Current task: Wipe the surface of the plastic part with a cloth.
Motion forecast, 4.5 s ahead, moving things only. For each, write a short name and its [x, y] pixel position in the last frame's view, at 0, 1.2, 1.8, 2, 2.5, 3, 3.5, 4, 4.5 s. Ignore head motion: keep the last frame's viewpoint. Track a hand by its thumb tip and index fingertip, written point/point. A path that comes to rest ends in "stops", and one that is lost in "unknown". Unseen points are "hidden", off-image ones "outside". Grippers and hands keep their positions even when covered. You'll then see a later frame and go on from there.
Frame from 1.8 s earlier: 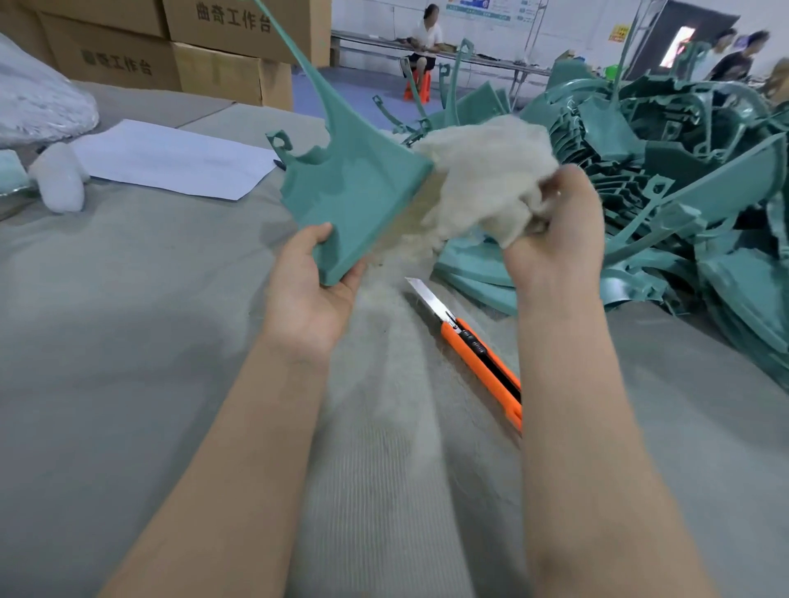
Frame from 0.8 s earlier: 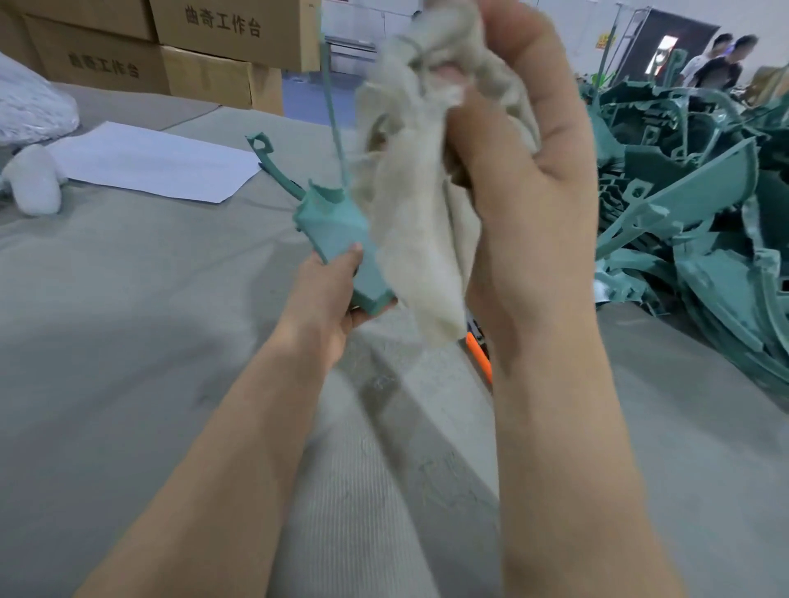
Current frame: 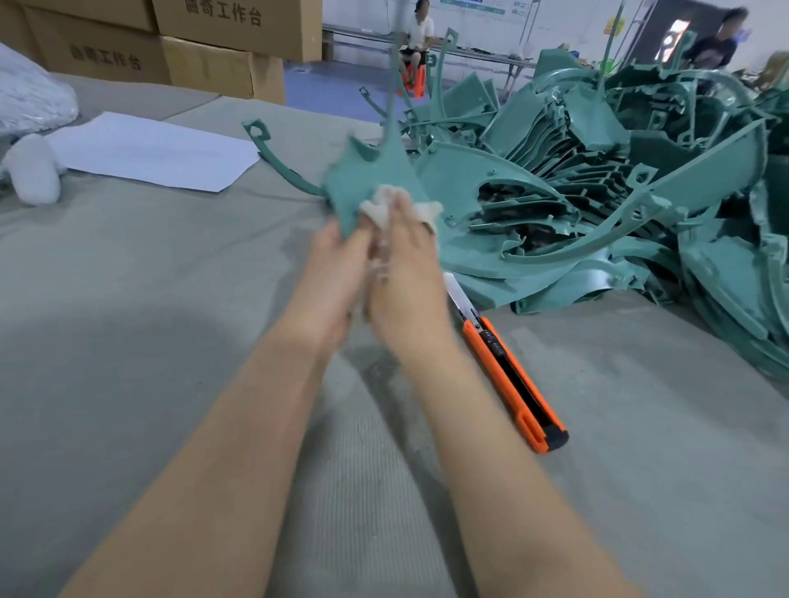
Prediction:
green plastic part with long curved arm: [372, 187] [405, 199] [382, 228] [374, 234] [376, 250] [358, 245] [349, 245] [312, 198] [418, 165]
off-white cloth rag: [394, 219] [484, 237] [500, 234] [536, 224] [530, 232] [560, 239] [542, 251] [560, 242] [460, 235]
left hand: [374, 211]/[394, 206] [439, 219]/[440, 224] [389, 241]/[388, 233] [365, 247]/[368, 236] [356, 252]/[360, 242] [335, 241]/[338, 233] [324, 231]/[327, 224] [284, 193]/[286, 183] [443, 235]/[441, 225]
right hand: [387, 242]/[392, 199] [465, 233]/[471, 218] [513, 218]/[507, 229] [545, 214]/[550, 207] [542, 212]/[553, 194] [611, 217]/[585, 227] [571, 209]/[559, 223] [582, 236]/[568, 228] [453, 216]/[431, 235]

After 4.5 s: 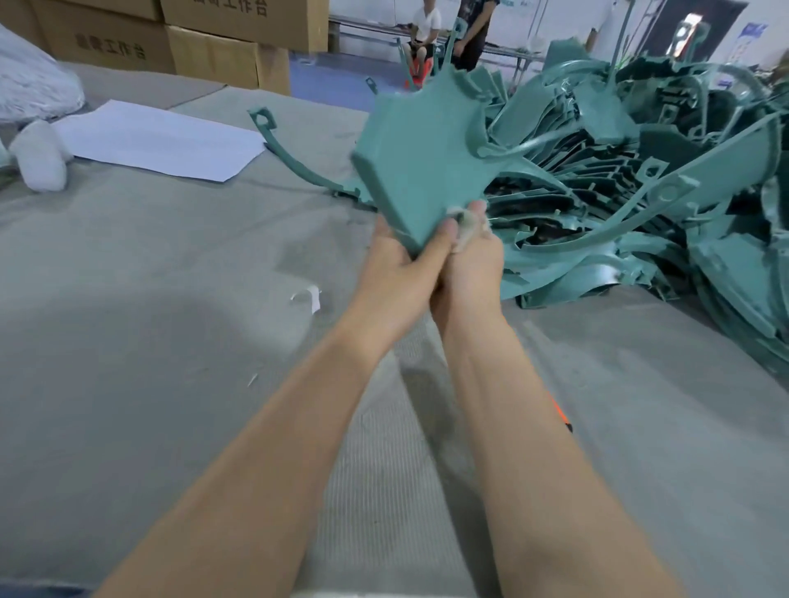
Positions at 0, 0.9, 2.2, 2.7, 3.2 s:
green plastic part with long curved arm: [425, 154] [416, 237] [411, 231] [417, 211] [357, 233]
off-white cloth rag: [466, 226] [501, 208] [467, 205] [375, 167] [362, 104]
left hand: [450, 225]/[447, 215] [398, 216]/[420, 216] [371, 205]/[331, 184] [327, 145]/[402, 144] [332, 153]/[372, 156]
right hand: [460, 207]/[437, 226] [534, 166]/[512, 185] [457, 181]/[459, 235] [352, 190]/[368, 154] [340, 108]/[362, 99]

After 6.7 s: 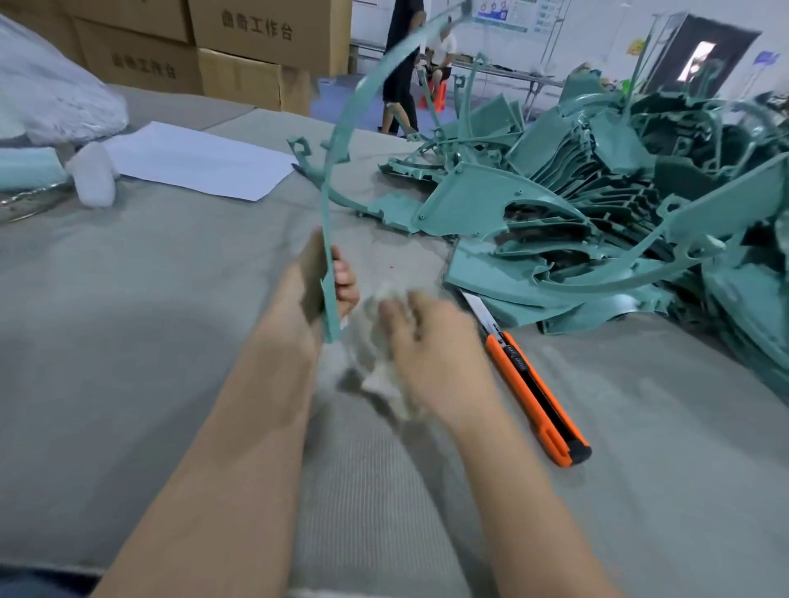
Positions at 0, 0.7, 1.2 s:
green plastic part with long curved arm: [329, 265] outside hidden
off-white cloth rag: [380, 351] [291, 329] hidden
left hand: [305, 244]/[340, 255] outside unknown
right hand: [381, 296]/[392, 330] outside unknown

